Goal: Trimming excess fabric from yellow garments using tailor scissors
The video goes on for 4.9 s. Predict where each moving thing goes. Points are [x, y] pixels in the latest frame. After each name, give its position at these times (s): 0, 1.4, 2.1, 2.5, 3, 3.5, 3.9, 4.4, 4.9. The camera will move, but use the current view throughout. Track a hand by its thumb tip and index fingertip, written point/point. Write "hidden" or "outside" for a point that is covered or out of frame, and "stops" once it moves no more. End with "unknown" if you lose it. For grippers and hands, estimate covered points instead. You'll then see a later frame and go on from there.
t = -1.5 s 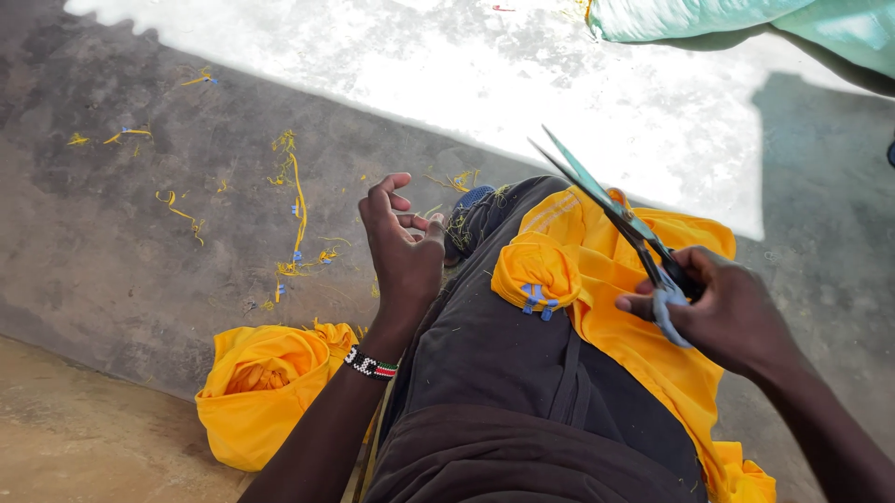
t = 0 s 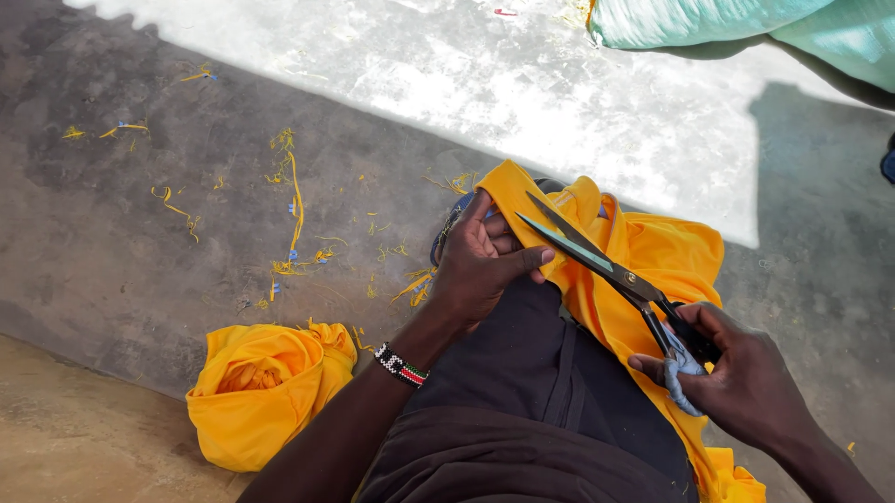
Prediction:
large tailor scissors: [632, 284] [608, 298] [604, 300] [603, 300] [601, 299] [600, 307] stops
left hand: [545, 260]/[525, 204] [541, 271]/[535, 210] [534, 265]/[530, 206] [550, 283]/[537, 226] [552, 279]/[535, 240] [538, 281]/[539, 231] [553, 284]/[544, 233] [549, 281]/[541, 223] [545, 285]/[529, 234]
right hand: [642, 373]/[663, 331] [600, 396]/[643, 361] [597, 396]/[640, 370] [597, 390]/[628, 365] [589, 399]/[644, 371] [586, 407]/[643, 369] [600, 402]/[644, 384] [597, 423]/[649, 386] [605, 405]/[634, 392]

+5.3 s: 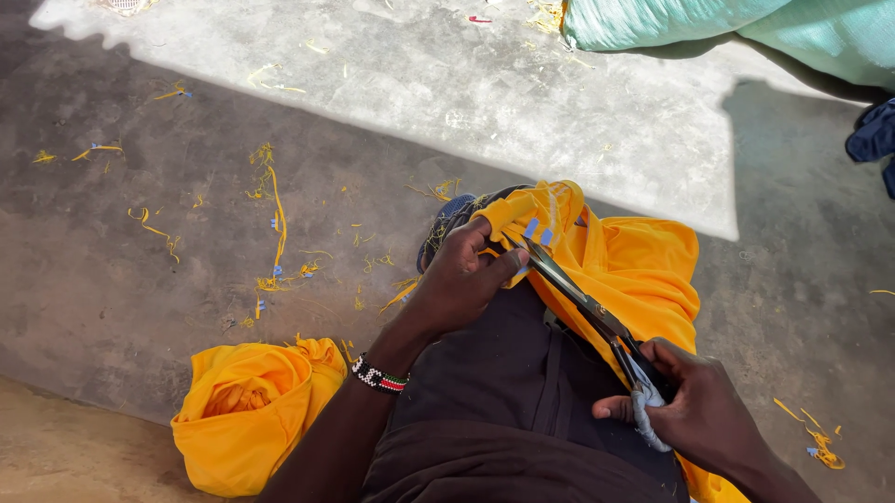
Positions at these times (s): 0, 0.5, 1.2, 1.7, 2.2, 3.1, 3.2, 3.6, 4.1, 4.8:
large tailor scissors: [594, 313] [598, 323] [612, 319] [615, 330] [604, 323] [624, 306] [666, 298] [660, 300] [647, 315] [650, 306]
yellow T-shirt with blue stripes: [618, 279] [616, 281] [623, 288] [621, 289] [624, 290] [613, 300] [609, 303] [599, 294] [547, 316] [561, 316]
left hand: [520, 256]/[518, 247] [508, 250]/[511, 231] [565, 301]/[546, 237] [548, 276]/[553, 240] [563, 308]/[545, 262] [485, 259]/[474, 221] [387, 222]/[386, 212] [486, 250]/[482, 240] [344, 330]/[334, 321] [548, 254]/[538, 223]
right hand: [598, 415]/[638, 396] [600, 425]/[641, 403] [604, 425]/[650, 402] [611, 429]/[652, 413] [594, 427]/[646, 409] [619, 392]/[652, 388] [647, 390]/[683, 372] [639, 382]/[660, 361] [627, 397]/[645, 384] [621, 380]/[648, 382]

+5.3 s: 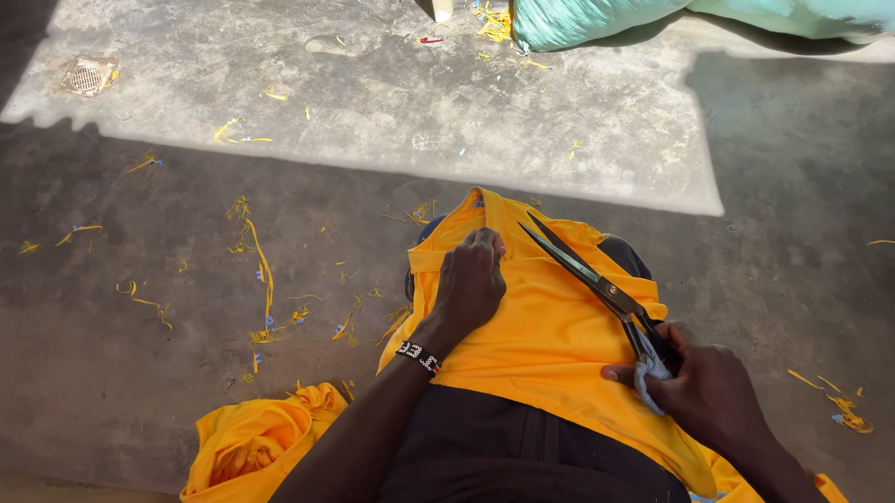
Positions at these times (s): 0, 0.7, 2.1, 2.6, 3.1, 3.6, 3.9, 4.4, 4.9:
large tailor scissors: [614, 296] [606, 283] [605, 285] [674, 351] [638, 318] [611, 318] [606, 319] [554, 215] [608, 230]
yellow T-shirt with blue stripes: [538, 321] [544, 325] [524, 328] [533, 334] [544, 356] [545, 361] [546, 366] [532, 357] [527, 302]
left hand: [491, 258]/[497, 255] [490, 258]/[493, 249] [387, 255]/[405, 289] [462, 280]/[462, 237] [487, 275]/[498, 270] [479, 271]/[487, 264] [472, 282]/[485, 269] [432, 273]/[415, 271] [412, 255]/[433, 266]
right hand: [611, 378]/[649, 367] [644, 359]/[689, 321] [619, 355]/[654, 309] [714, 444]/[713, 409] [668, 402]/[705, 354] [646, 393]/[671, 353] [647, 388]/[666, 367] [558, 266]/[583, 252] [580, 294]/[611, 279]

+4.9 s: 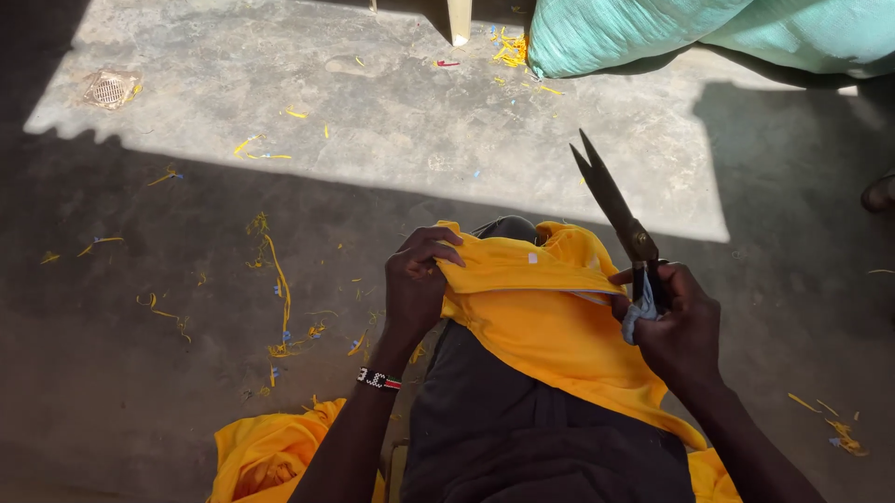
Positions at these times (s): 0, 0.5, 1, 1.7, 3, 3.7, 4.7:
large tailor scissors: [636, 240] [568, 272] [581, 266] [644, 323] [608, 314] [593, 311] [587, 304]
yellow T-shirt with blue stripes: [552, 307] [536, 317] [541, 314] [561, 323] [550, 314] [552, 320] [556, 318]
left hand: [445, 256]/[466, 268] [507, 293]/[507, 271] [519, 279]/[521, 279] [495, 249]/[500, 250] [442, 260]/[449, 257] [463, 297]/[464, 300] [467, 300]/[470, 303]
right hand: [607, 301]/[639, 288] [554, 327]/[579, 313] [565, 327]/[588, 316] [658, 397]/[698, 357] [637, 378]/[676, 340] [638, 371]/[659, 328] [622, 355]/[651, 317]

